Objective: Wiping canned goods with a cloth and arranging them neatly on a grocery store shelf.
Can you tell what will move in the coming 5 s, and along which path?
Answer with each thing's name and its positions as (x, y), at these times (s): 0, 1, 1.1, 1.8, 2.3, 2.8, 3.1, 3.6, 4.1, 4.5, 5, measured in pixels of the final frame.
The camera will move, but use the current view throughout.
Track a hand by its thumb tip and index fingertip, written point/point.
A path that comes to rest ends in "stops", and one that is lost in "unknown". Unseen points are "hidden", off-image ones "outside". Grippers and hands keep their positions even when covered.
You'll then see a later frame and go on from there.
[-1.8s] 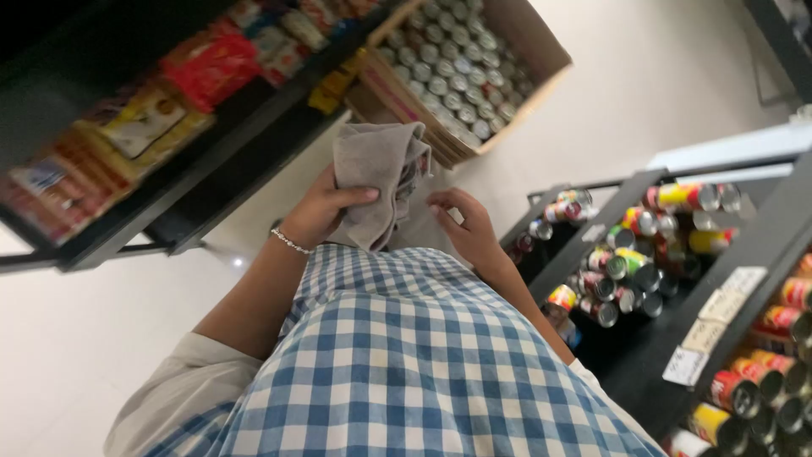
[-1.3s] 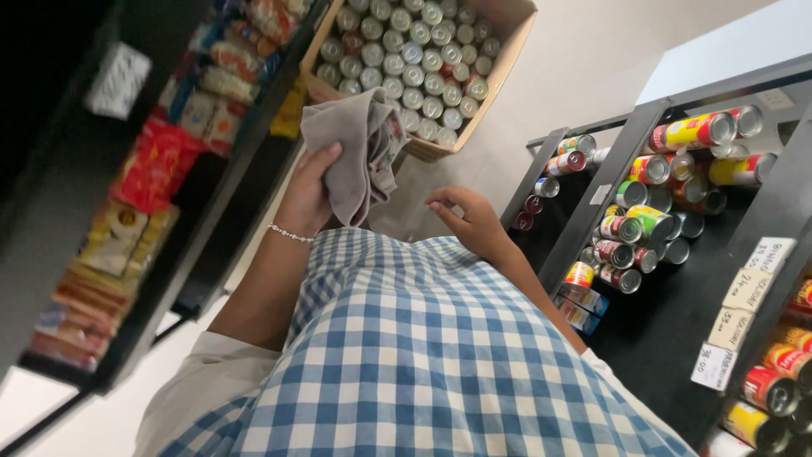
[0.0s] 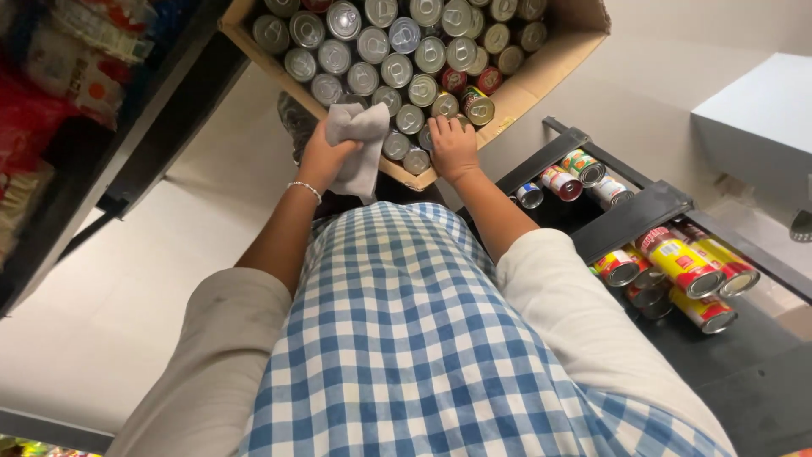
gray cloth: (358, 146) (335, 188) (314, 202) outside outside outside outside outside outside outside (118, 430)
green tuna can: (444, 127) (370, 204) (341, 211) (151, 418) outside outside outside outside outside hidden hidden
left hand: (359, 145)/(342, 116) (330, 190)/(366, 181) (313, 209)/(342, 193) outside outside outside outside outside outside outside outside/(96, 413)
right hand: (439, 140)/(431, 115) (369, 215)/(371, 146) (334, 236)/(338, 158) (142, 429)/(84, 403) outside outside outside outside outside outside (183, 423)/(192, 386)

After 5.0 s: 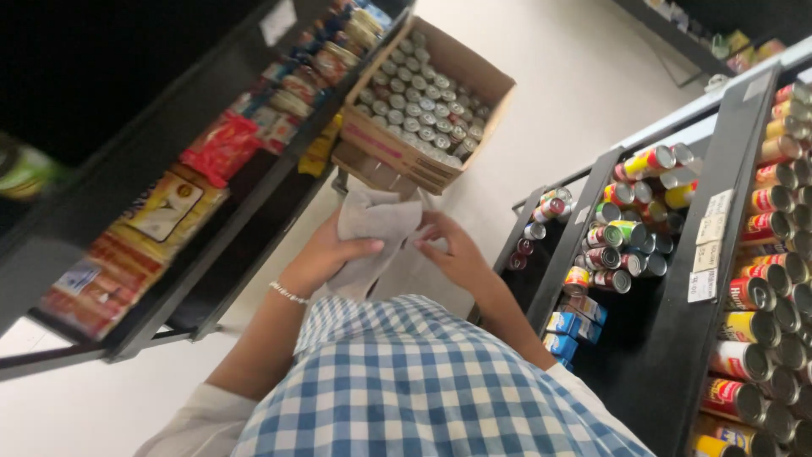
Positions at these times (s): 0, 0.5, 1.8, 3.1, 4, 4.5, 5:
gray cloth: (377, 237) (439, 183) (460, 111) (302, 204) (206, 264) (147, 317) outside
green tuna can: hidden hidden (440, 24) (385, 102) (288, 267) (117, 348) outside
left hand: (378, 244)/(377, 202) (449, 180)/(442, 158) (471, 102)/(434, 102) (329, 197)/(310, 196) (282, 265)/(199, 274) (148, 336)/(179, 296) outside
right hand: (414, 247)/(416, 218) (511, 230)/(506, 220) (439, 64)/(422, 43) (369, 109)/(352, 109) (312, 287)/(274, 284) (223, 342)/(139, 321) (54, 311)/outside

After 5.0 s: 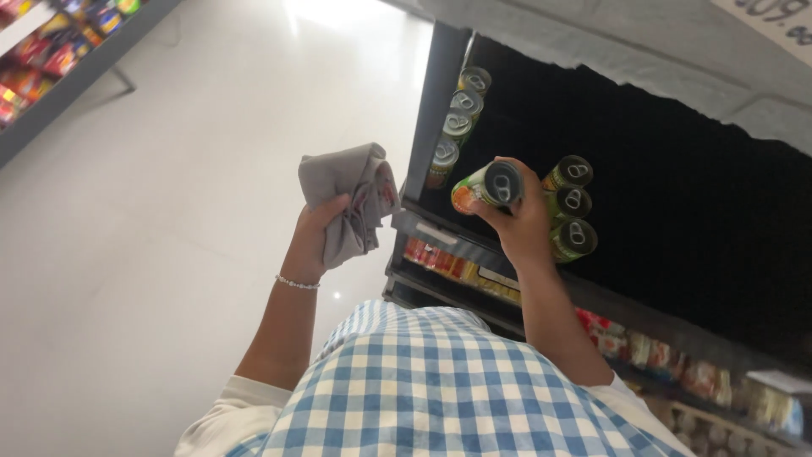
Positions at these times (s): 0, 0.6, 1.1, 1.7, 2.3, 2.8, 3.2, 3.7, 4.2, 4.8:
gray cloth: (349, 197) (364, 186) (393, 259) (510, 350) outside (765, 431) (699, 441) (654, 443) (654, 443) (651, 438)
green tuna can: (488, 187) (456, 194) (463, 198) (463, 198) hidden hidden hidden hidden hidden hidden
left hand: (344, 197)/(355, 188) (357, 183)/(371, 179) (375, 263)/(411, 245) (493, 348)/(518, 330) outside (751, 453)/(772, 409) outside/(699, 421) outside/(671, 434) outside/(670, 432) outside/(669, 433)
right hand: (470, 205)/(495, 162) (462, 225)/(481, 187) (452, 238)/(493, 193) (542, 421)/(545, 381) outside outside outside outside outside outside/(784, 452)

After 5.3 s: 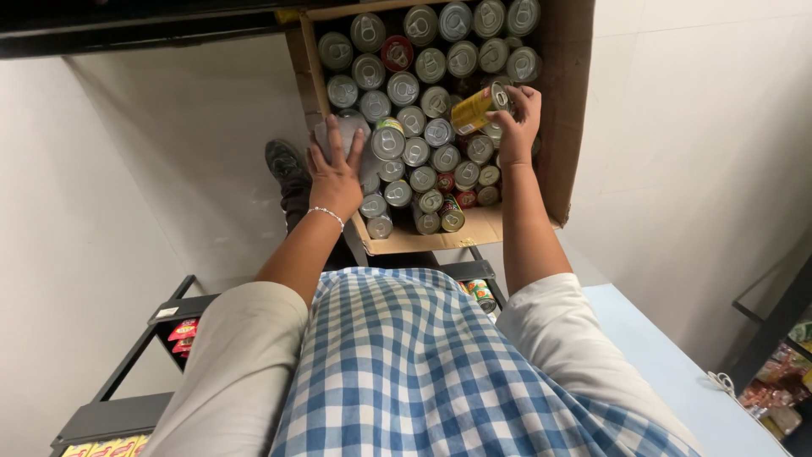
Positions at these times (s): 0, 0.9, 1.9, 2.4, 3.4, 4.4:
gray cloth: (346, 143) (344, 147) (345, 144) (347, 142) (348, 147) (344, 160)
green and yellow tuna can: (481, 109) (498, 101) (497, 83) (497, 83) (519, 72) (550, 143)
small dark-labeled can: hidden hidden (529, 112) (515, 123) (493, 117) hidden
left hand: (349, 174)/(358, 129) (349, 176)/(359, 130) (355, 174)/(359, 127) (357, 175)/(362, 126) (356, 180)/(363, 133) (342, 176)/(333, 140)
right hand: (489, 115)/(504, 91) (538, 88)/(510, 78) (487, 120)/(530, 104) (513, 141)/(532, 113) (504, 92)/(550, 67) (572, 157)/(585, 123)

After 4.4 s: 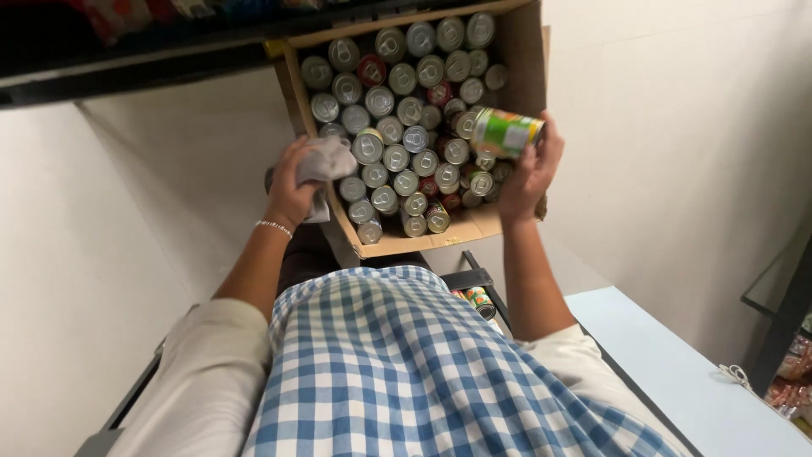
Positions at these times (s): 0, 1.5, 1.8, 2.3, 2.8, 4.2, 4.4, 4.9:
gray cloth: (325, 168) outside outside outside outside outside outside outside
green and yellow tuna can: (507, 133) (7, 371) outside outside outside outside stops
left hand: (324, 183)/(313, 149) outside outside outside outside outside outside outside
right hand: (531, 146)/(541, 115) (41, 399)/outside outside outside outside outside outside unknown

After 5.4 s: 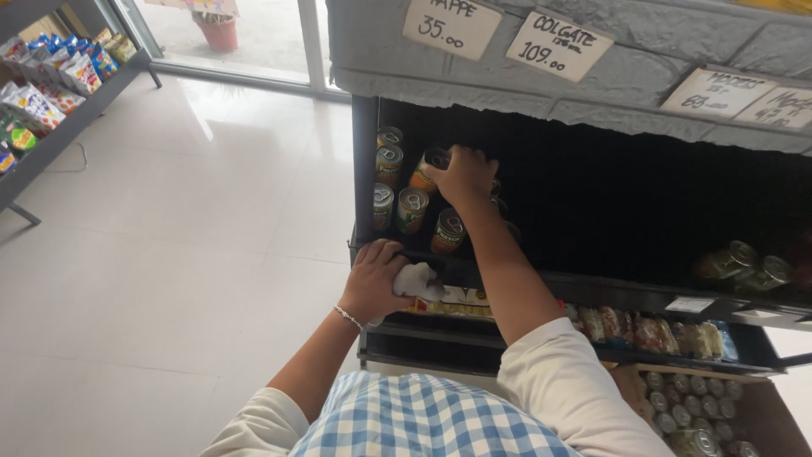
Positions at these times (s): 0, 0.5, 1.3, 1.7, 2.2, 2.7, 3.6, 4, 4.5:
gray cloth: (417, 282) (412, 276) (414, 276) (415, 278) (418, 281) (417, 284) (406, 297) (413, 312) outside
green tuna can: (448, 231) (448, 231) (448, 231) (448, 231) (448, 231) (448, 231) (395, 169) (382, 150) hidden
green and yellow tuna can: (410, 209) (406, 206) (383, 172) (379, 175) (379, 175) (379, 175) (379, 175) (379, 175) hidden
green tuna can: (430, 169) (438, 175) (453, 186) (453, 186) (435, 187) (409, 143) (388, 134) (388, 134) hidden
left hand: (411, 300)/(406, 265) (411, 292)/(399, 261) (413, 292)/(401, 259) (414, 296)/(401, 261) (415, 298)/(403, 265) (414, 304)/(406, 269) (401, 313)/(395, 276) (398, 327)/(409, 292) outside/(566, 451)
right hand: (423, 166)/(449, 161) (409, 222)/(406, 165) (397, 183)/(399, 170) (438, 227)/(477, 177) (439, 203)/(443, 174) (406, 161)/(407, 150) (397, 173)/(415, 156) (446, 295)/(439, 279) outside

